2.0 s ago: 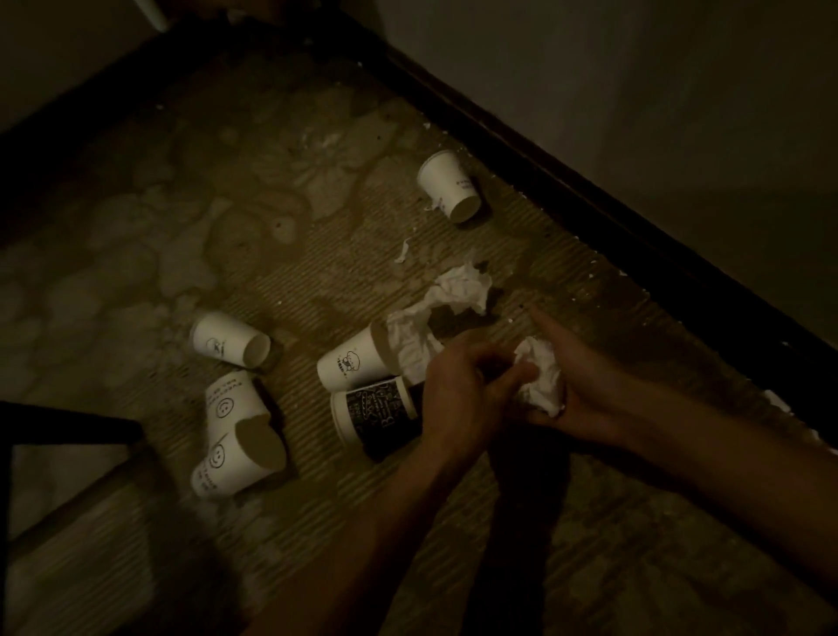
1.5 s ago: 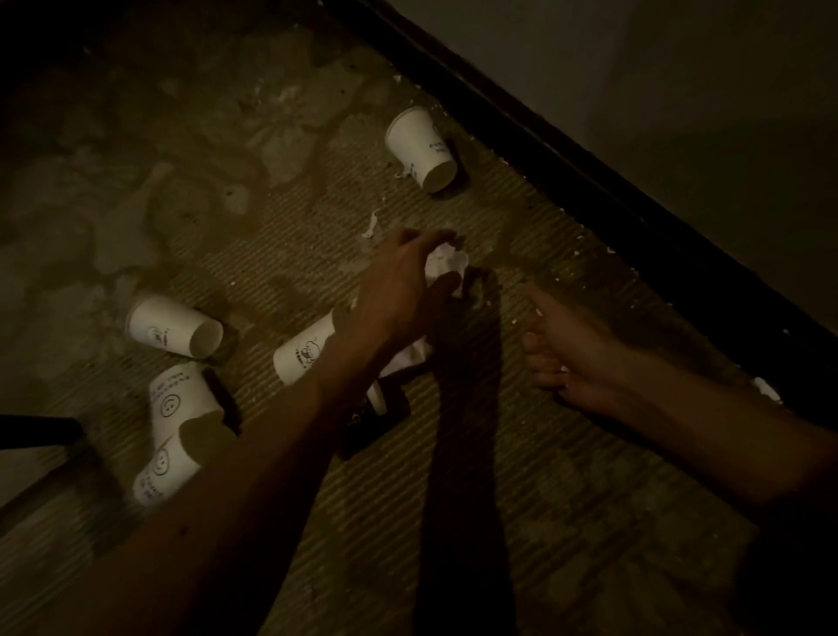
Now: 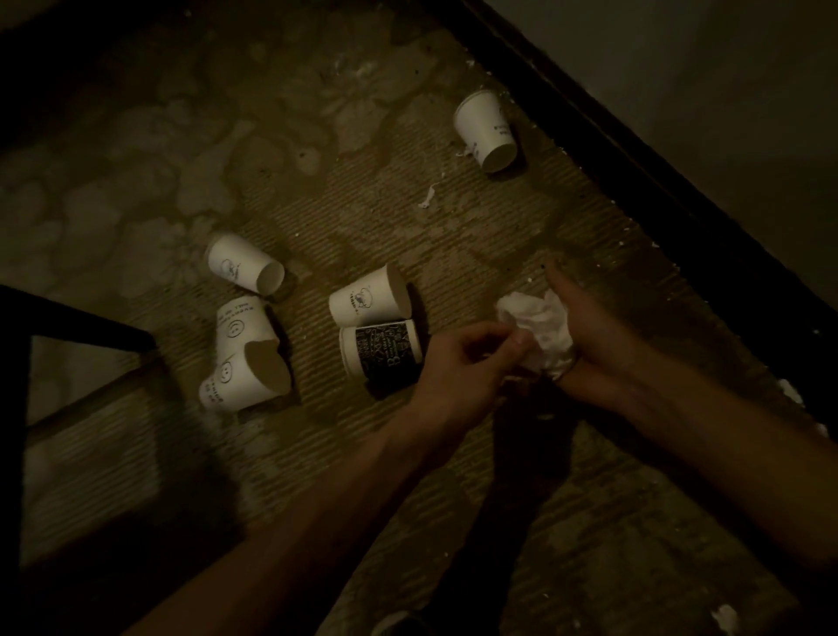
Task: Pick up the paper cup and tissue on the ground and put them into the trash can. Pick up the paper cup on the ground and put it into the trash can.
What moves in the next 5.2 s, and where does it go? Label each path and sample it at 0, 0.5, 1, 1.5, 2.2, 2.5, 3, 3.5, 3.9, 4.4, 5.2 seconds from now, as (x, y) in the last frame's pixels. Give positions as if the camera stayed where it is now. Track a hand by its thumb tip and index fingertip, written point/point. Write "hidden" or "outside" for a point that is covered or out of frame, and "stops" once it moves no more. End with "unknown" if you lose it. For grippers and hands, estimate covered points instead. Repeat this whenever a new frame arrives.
crumpled white tissues: (538, 330) (421, 345) (421, 335) (433, 380) hidden hidden hidden hidden hidden hidden hidden
black patterned paper cup: (381, 350) (381, 350) (383, 347) (383, 396) hidden hidden hidden hidden hidden hidden hidden
left hand: (523, 333)/(537, 337) (442, 354)/(448, 354) (344, 324)/(331, 331) (342, 373)/(365, 375) unknown
right hand: (540, 265)/(492, 304) (403, 318)/(417, 335) (415, 303)/(428, 318) (472, 348)/(448, 357) unknown

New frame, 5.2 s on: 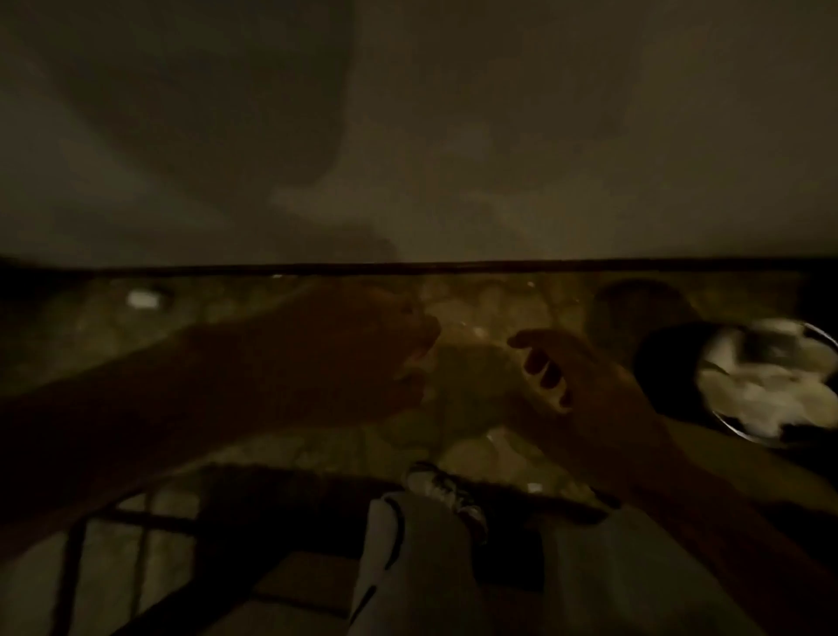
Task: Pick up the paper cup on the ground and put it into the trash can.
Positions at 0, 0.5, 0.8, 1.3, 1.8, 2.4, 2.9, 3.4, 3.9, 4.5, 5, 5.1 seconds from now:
white paper cup with cartoon logo: (180, 377) (180, 377) (180, 377) (180, 377) (180, 377) (174, 384) (152, 396) (165, 381) (146, 378) outside outside hidden
white smiley paper cup: (176, 441) (176, 441) (176, 441) (176, 441) (176, 441) (183, 432) (146, 418) (161, 405) (138, 404) outside outside hidden
white smiley paper cup: (157, 436) (157, 436) (157, 436) (157, 436) (157, 436) (157, 436) (157, 436) (154, 438) (128, 434) outside outside hidden
left hand: (441, 377)/(434, 353) outside (7, 496)/(0, 503) (113, 460)/(121, 463) (168, 441)/(155, 442) (183, 437)/(173, 440) (135, 415)/(149, 417) (163, 430)/(146, 443) (124, 431)/(130, 443) outside unknown
right hand: (495, 397)/(502, 348) (4, 541)/(14, 511) outside/(18, 479) (96, 425)/(109, 409) (144, 403)/(146, 392) (159, 393)/(164, 389) (145, 415)/(150, 409) (157, 401)/(166, 394) (131, 401)/(140, 392) outside outside unknown

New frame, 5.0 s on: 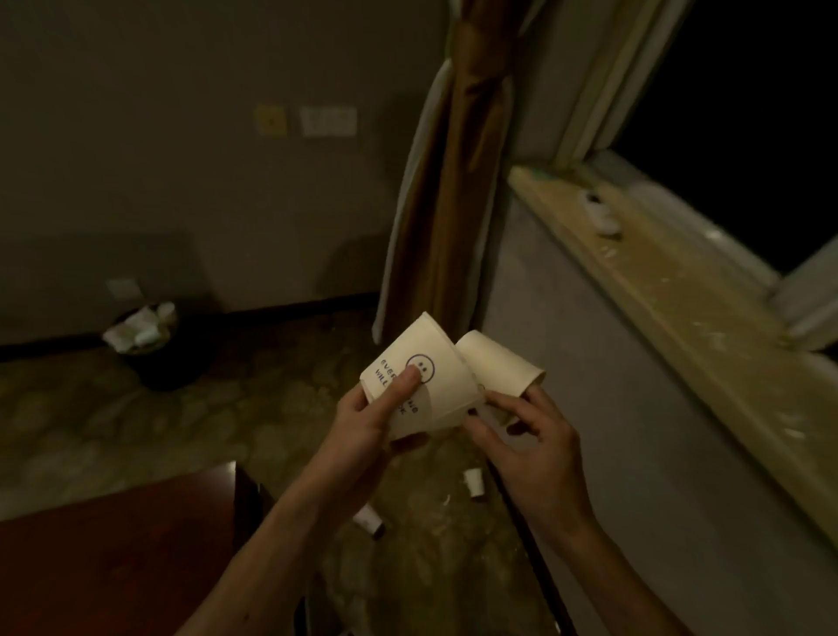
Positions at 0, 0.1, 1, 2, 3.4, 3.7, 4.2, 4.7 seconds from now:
white paper cup with cartoon logo: (500, 365) (571, 364) hidden hidden hidden hidden hidden hidden
white smiley paper cup: (452, 418) (497, 411) hidden hidden hidden hidden hidden hidden
white smiley paper cup: (419, 376) (475, 362) hidden hidden hidden outside outside outside
left hand: (416, 376)/(429, 368) (474, 360)/(485, 356) unknown
right hand: (462, 423)/(475, 395) (531, 429)/(548, 394) unknown

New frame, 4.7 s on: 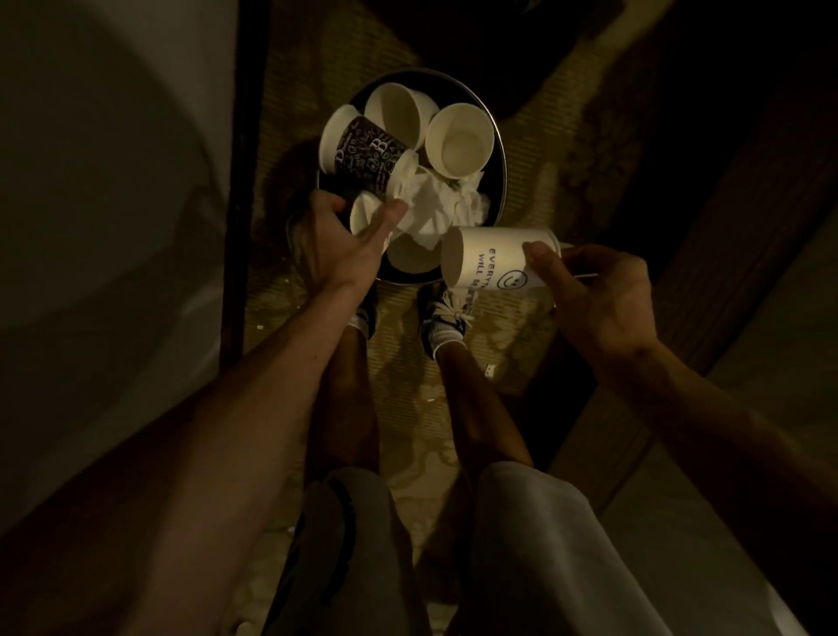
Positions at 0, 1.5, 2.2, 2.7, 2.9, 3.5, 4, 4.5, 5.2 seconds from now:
white paper cup with cartoon logo: (568, 260) (469, 195) (451, 184) (448, 148) (448, 148) (448, 148) hidden hidden hidden
white smiley paper cup: (499, 260) (418, 259) (418, 259) (418, 259) (418, 259) (418, 259) hidden hidden hidden
white smiley paper cup: (371, 216) (341, 238) (341, 238) (341, 238) (341, 238) hidden hidden hidden hidden
left hand: (400, 200)/(347, 207) (443, 174)/(410, 122) (430, 169)/(417, 144) (371, 35)/(330, 45) unknown
right hand: (534, 239)/(537, 262) (493, 205)/(525, 165) (473, 197)/(489, 170) (515, 173)/(535, 158) unknown

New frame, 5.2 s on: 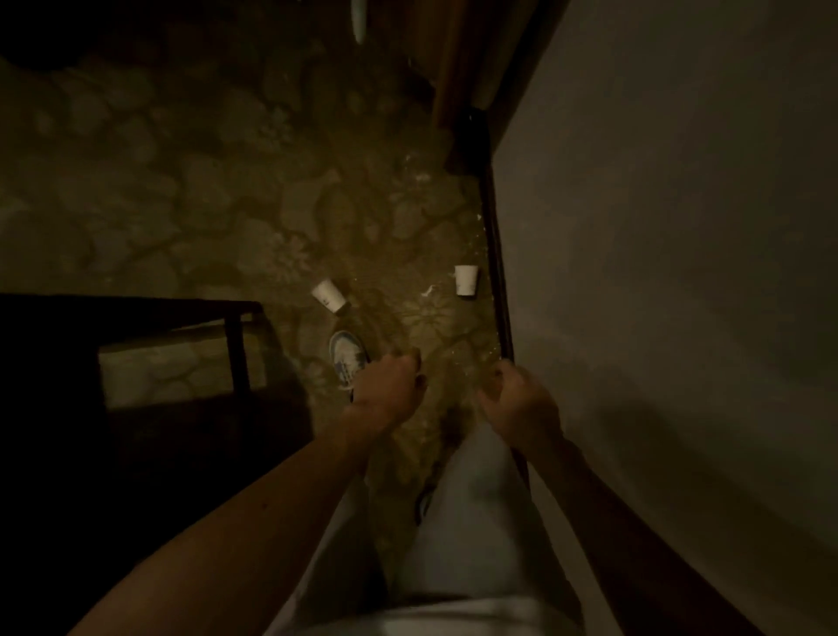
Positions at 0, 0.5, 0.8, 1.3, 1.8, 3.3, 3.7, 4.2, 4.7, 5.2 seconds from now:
white paper cup with cartoon logo: (329, 295) (329, 295) (329, 295) (329, 295) (329, 294) hidden hidden hidden outside outside
white smiley paper cup: (466, 279) (466, 279) (466, 279) (442, 270) (362, 289) hidden hidden hidden outside outside
left hand: (426, 373)/(417, 365) (432, 312)/(428, 310) (451, 292)/(447, 292) (435, 269)/(426, 267) (327, 286)/(310, 282) unknown
right hand: (475, 388)/(489, 375) (456, 296)/(468, 296) (466, 274)/(472, 278) (436, 258)/(456, 262) (354, 276)/(369, 274) unknown

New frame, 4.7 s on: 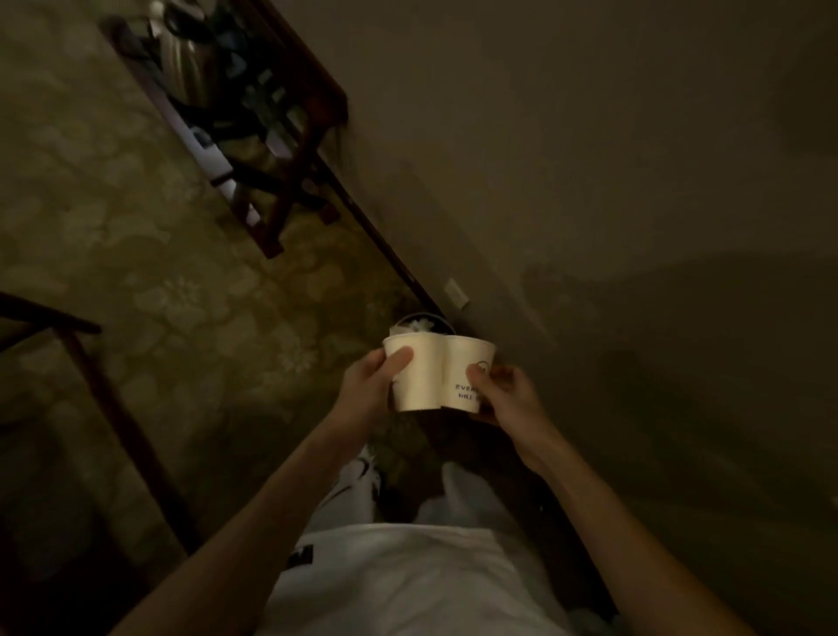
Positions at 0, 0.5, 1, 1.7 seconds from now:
white paper cup with cartoon logo: (415, 371) (411, 374) (410, 361) (417, 349)
white smiley paper cup: (466, 374) (441, 359) (444, 327) (437, 323)
right hand: (466, 371)/(478, 370) (439, 354)/(451, 353) (441, 326)/(450, 317) (436, 329)/(442, 328)

